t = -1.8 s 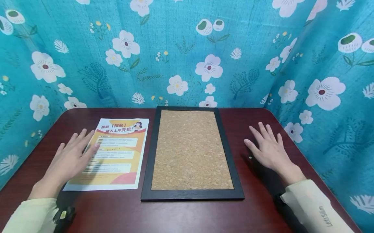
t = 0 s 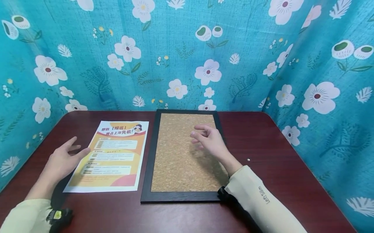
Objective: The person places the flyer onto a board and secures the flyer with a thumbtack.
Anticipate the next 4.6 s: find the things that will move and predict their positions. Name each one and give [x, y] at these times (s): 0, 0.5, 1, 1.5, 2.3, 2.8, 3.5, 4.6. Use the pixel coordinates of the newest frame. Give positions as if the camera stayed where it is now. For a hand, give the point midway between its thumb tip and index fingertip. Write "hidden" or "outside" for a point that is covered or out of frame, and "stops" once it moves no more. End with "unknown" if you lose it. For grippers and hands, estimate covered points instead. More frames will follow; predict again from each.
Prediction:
orange and white printed flyer: [115, 154] [115, 154] [115, 154] [115, 154] [115, 154] [112, 152] [108, 152] [101, 150]
left hand: [83, 143] [83, 144] [83, 147] [81, 148] [81, 147] [81, 148] [81, 150] [76, 149]
right hand: [195, 130] [177, 133] [162, 135] [151, 139] [143, 139] [144, 138] [142, 138] [139, 140]

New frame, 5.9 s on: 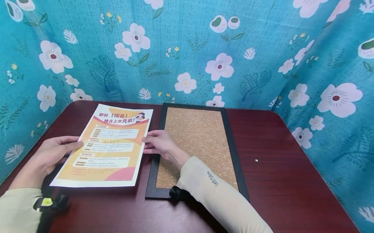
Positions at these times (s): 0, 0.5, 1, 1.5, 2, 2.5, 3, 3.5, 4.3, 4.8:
orange and white printed flyer: [112, 142] [119, 139] [131, 139] [145, 139] [159, 139] [174, 140] [186, 141] [193, 143] [199, 145] [198, 145]
left hand: [85, 140] [90, 140] [103, 139] [118, 139] [133, 139] [148, 139] [160, 139] [169, 140] [175, 144] [174, 144]
right hand: [144, 138] [152, 135] [164, 134] [177, 133] [191, 133] [204, 135] [215, 136] [223, 138] [228, 140] [227, 140]

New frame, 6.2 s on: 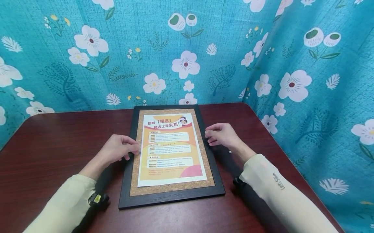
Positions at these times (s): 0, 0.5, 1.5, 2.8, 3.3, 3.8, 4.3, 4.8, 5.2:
small metal thumbtack: [230, 151] [230, 151] [230, 151] [229, 152] [229, 152] [229, 151] [224, 146] [198, 135] [174, 134]
left hand: [142, 146] [140, 141] [137, 135] [138, 136] [138, 137] [138, 137] [140, 135] [162, 136] [176, 138]
right hand: [209, 131] [226, 136] [235, 152] [234, 153] [234, 152] [233, 152] [227, 147] [201, 136] [180, 134]

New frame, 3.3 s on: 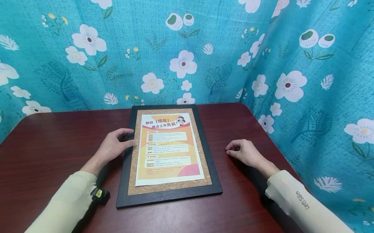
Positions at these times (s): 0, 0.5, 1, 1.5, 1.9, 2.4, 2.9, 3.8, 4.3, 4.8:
small metal thumbtack: [226, 151] [226, 150] [221, 145] [196, 135] [172, 133] [165, 132] [166, 131] [170, 123] [174, 123] [176, 121]
left hand: [136, 136] [136, 136] [137, 135] [159, 135] [173, 137] [170, 134] [166, 134] [154, 136] stops
right hand: [231, 151] [230, 151] [224, 146] [199, 136] [177, 133] [168, 132] [171, 131] [174, 123] [178, 123] [180, 121]

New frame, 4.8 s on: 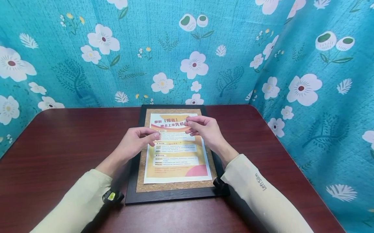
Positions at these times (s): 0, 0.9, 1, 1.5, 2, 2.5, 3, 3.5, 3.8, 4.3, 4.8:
small metal thumbtack: [186, 121] [193, 120] [193, 120] [195, 120] [195, 118] [189, 116] [180, 114] [178, 114] stops
left hand: [162, 136] [156, 136] [155, 136] [154, 137] [153, 137] [149, 136] [145, 136] [141, 136] stops
right hand: [190, 121] [196, 120] [197, 121] [199, 120] [199, 118] [193, 114] [184, 113] [182, 111] [181, 115] stops

